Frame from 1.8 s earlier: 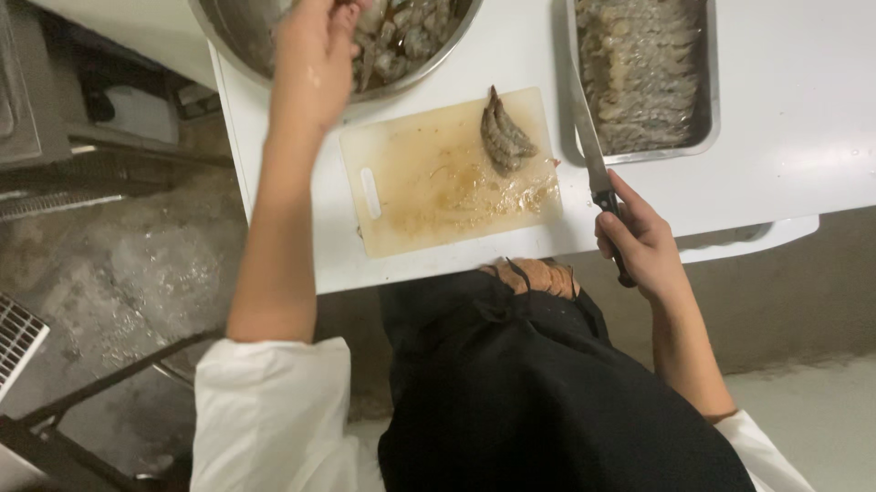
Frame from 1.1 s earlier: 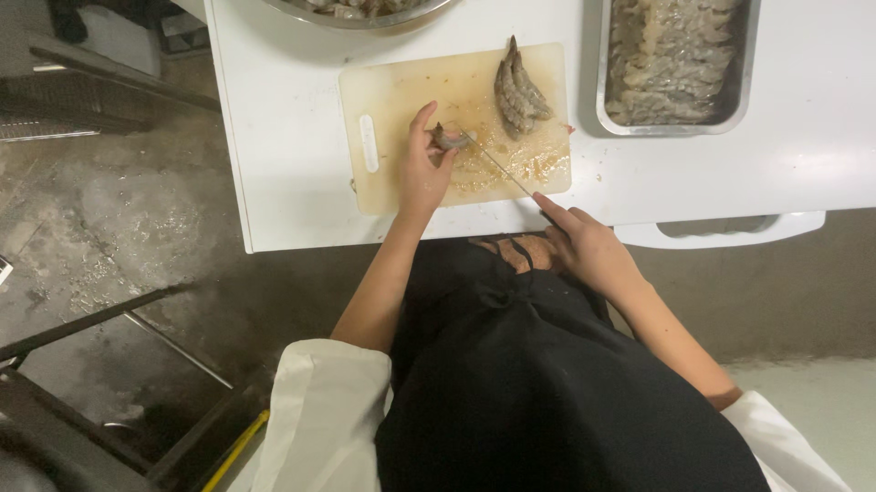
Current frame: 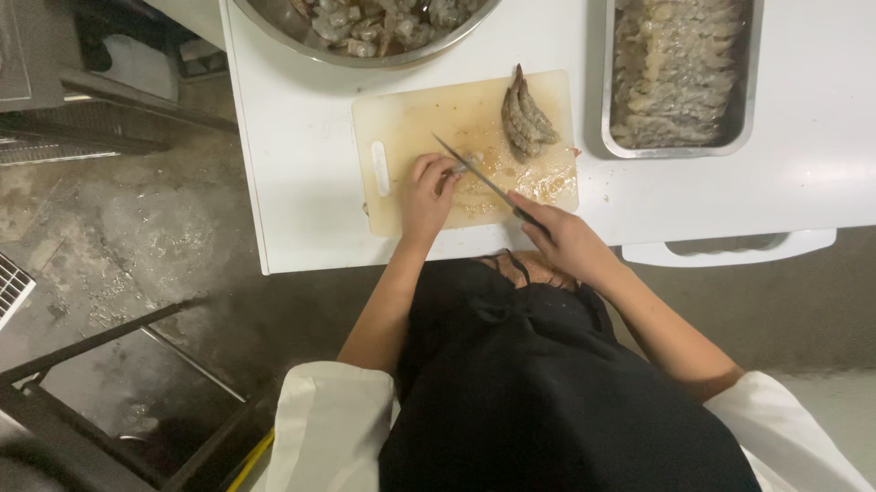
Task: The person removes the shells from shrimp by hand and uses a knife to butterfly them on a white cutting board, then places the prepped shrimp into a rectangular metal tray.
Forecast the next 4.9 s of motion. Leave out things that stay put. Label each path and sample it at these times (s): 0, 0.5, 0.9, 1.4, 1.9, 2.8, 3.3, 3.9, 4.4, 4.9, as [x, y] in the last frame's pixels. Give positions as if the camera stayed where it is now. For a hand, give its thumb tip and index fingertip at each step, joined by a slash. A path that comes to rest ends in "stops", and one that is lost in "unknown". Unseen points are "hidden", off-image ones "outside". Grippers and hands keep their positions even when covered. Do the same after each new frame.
black-handled knife: [498, 191] [521, 150] [613, 168] [624, 161] [544, 190] [513, 190] [502, 168] [511, 158] [649, 165] [632, 133]
raw gray shrimp: [457, 168] [497, 158] [507, 116] stops
raw gray shrimp: hidden hidden hidden hidden [455, 146] [464, 170] [470, 168] [476, 159] [497, 120] [497, 120]
left hand: [455, 178]/[456, 165] [491, 160]/[487, 147] outside [406, 20]/[399, 2] [456, 143]/[451, 133] [465, 176]/[459, 165] [464, 176]/[460, 167] [480, 159]/[470, 143] [371, 31]/[368, 15] [370, 35]/[371, 28]
right hand: [524, 232]/[512, 191] [546, 199]/[540, 159] [618, 217]/[626, 178] [628, 214]/[636, 174] [564, 231]/[560, 189] [542, 231]/[530, 189] [521, 208]/[514, 167] [537, 199]/[528, 156] [651, 219]/[661, 182] [640, 184]/[647, 142]

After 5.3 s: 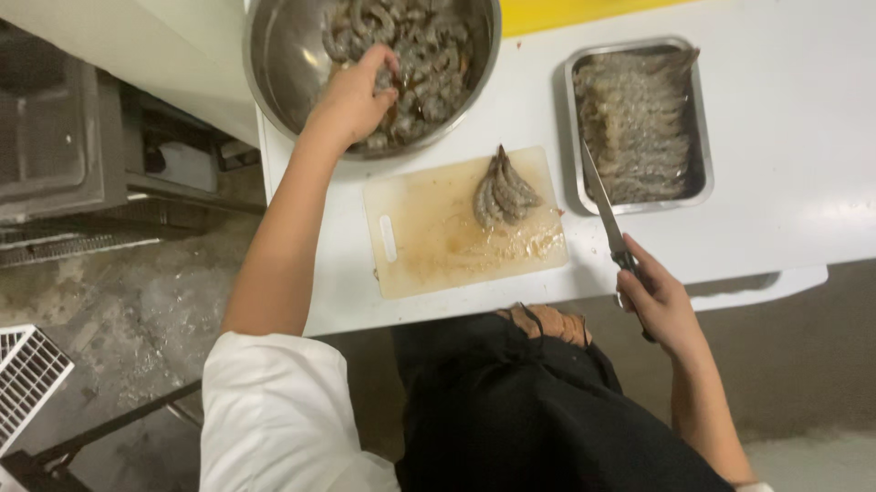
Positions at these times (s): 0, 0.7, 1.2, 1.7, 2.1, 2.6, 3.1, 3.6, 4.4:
black-handled knife: [612, 230] [543, 273] [520, 288] [509, 261] [505, 274] [502, 281] [555, 207] stops
raw gray shrimp: [385, 78] [459, 232] [461, 248] [471, 256] [472, 258] [466, 255] [461, 254] [468, 263] [485, 261]
left hand: [392, 107]/[385, 80] [458, 245]/[455, 236] [461, 254]/[454, 240] [460, 270]/[468, 257] [459, 271]/[467, 258] [454, 268]/[456, 259] [433, 267]/[442, 249] [456, 278]/[455, 263] [480, 270]/[476, 258]
right hand: [619, 276]/[623, 237] [564, 313]/[559, 274] [552, 331]/[534, 290] [533, 298]/[519, 261] [525, 309]/[510, 273] [530, 316]/[514, 280] [565, 253]/[558, 219] [484, 269]/[483, 253] [491, 268]/[488, 255]

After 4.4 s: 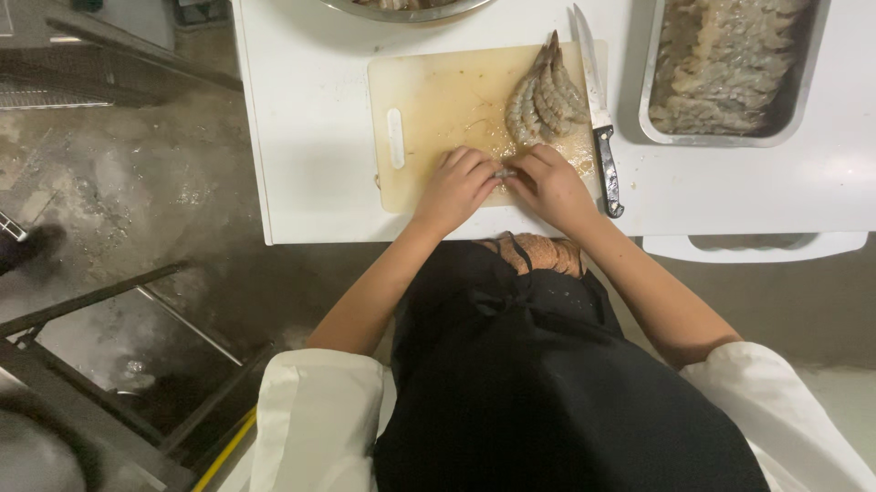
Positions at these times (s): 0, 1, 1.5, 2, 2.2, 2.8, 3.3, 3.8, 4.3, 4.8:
raw gray shrimp: [504, 172] [505, 171] [487, 177] [483, 177] [481, 174] [481, 175] [485, 176] [486, 178] [491, 181] [497, 180]
left hand: [496, 183]/[494, 168] [500, 184]/[500, 173] [483, 188]/[483, 176] [477, 187]/[475, 173] [477, 183]/[475, 175] [475, 181]/[473, 173] [477, 185]/[475, 174] [485, 187]/[481, 175] [487, 187]/[484, 179] [494, 189]/[493, 177]
right hand: [509, 182]/[509, 166] [510, 184]/[509, 171] [493, 188]/[492, 173] [489, 187]/[489, 172] [486, 182]/[486, 171] [484, 184]/[486, 171] [489, 186]/[490, 174] [493, 190]/[493, 178] [497, 190]/[496, 180] [503, 189]/[504, 180]

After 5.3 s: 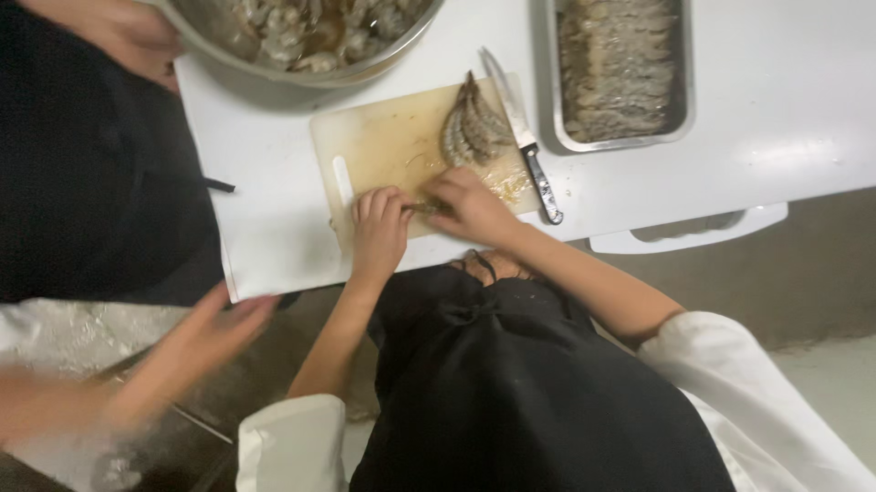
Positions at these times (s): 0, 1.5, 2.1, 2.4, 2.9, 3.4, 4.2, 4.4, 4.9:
raw gray shrimp: [426, 206] [441, 192] [430, 193] [433, 207] [449, 206] [458, 204] [455, 209] [455, 209] [447, 212]
left hand: [414, 214]/[409, 199] [430, 181]/[416, 169] [412, 366]/[377, 288] [359, 395]/[327, 329] [433, 220]/[427, 202] [455, 213]/[452, 199] [453, 215]/[449, 207] [453, 216]/[450, 207] [444, 219]/[440, 210]
right hand: [432, 221]/[428, 192] [461, 207]/[458, 185] [440, 202]/[436, 187] [443, 217]/[437, 205] [465, 215]/[470, 201] [465, 213]/[461, 197] [463, 217]/[460, 204] [462, 216]/[460, 205] [454, 220]/[452, 207]

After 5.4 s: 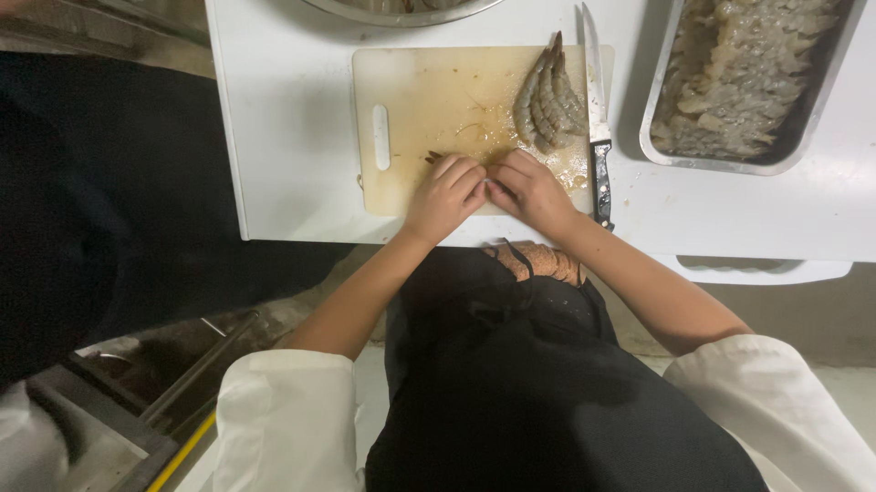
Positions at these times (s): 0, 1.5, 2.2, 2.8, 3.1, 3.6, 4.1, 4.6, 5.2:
raw gray shrimp: [486, 180] [464, 179] [463, 177] [461, 183] [464, 179] [476, 182] [481, 187] [485, 189] [493, 186]
left hand: [481, 184]/[480, 176] [456, 197]/[453, 178] [456, 187]/[454, 179] [457, 188]/[454, 175] [457, 190]/[455, 181] [462, 190]/[457, 174] [477, 195]/[473, 187] [482, 199]/[477, 186] [491, 196]/[489, 186]
right hand: [489, 190]/[491, 177] [473, 195]/[474, 178] [467, 190]/[470, 177] [465, 189]/[473, 179] [467, 191]/[471, 181] [474, 200]/[476, 186] [486, 204]/[486, 194] [493, 207]/[495, 189] [500, 199]/[502, 189]

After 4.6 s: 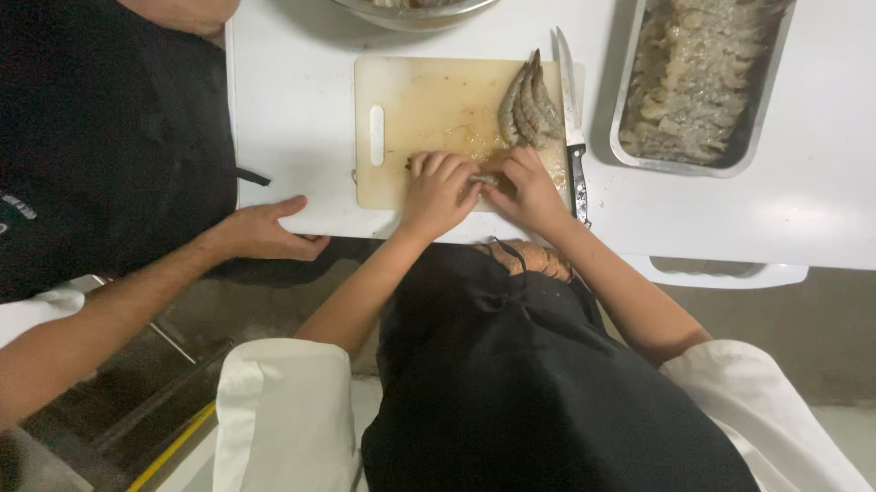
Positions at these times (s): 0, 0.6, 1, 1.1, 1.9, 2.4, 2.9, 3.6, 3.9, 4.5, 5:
raw gray shrimp: [478, 178] [485, 176] [482, 172] [470, 170] [691, 96] stops
raw gray shrimp: [547, 105] [547, 105] [547, 105] [547, 105] [547, 105] [549, 106] [507, 130] [491, 166] [492, 169] [496, 167] [476, 165]
left hand: [476, 185]/[471, 172] [483, 183]/[482, 173] [482, 179]/[481, 164] [451, 174]/[451, 145] [669, 101]/[672, 83] [492, 82]/[509, 64] [504, 139]/[511, 104] [484, 174]/[483, 159] [488, 173]/[485, 164] [494, 170]/[491, 162] [473, 171]/[471, 159]
right hand: [486, 189]/[487, 171] [491, 184]/[493, 174] [492, 179]/[495, 169] [494, 176]/[496, 165] [734, 94]/[737, 96] [558, 125]/[560, 113] [521, 141]/[520, 135] [499, 173]/[502, 159] [498, 177]/[498, 162] [500, 175]/[501, 160] [480, 175]/[482, 160]

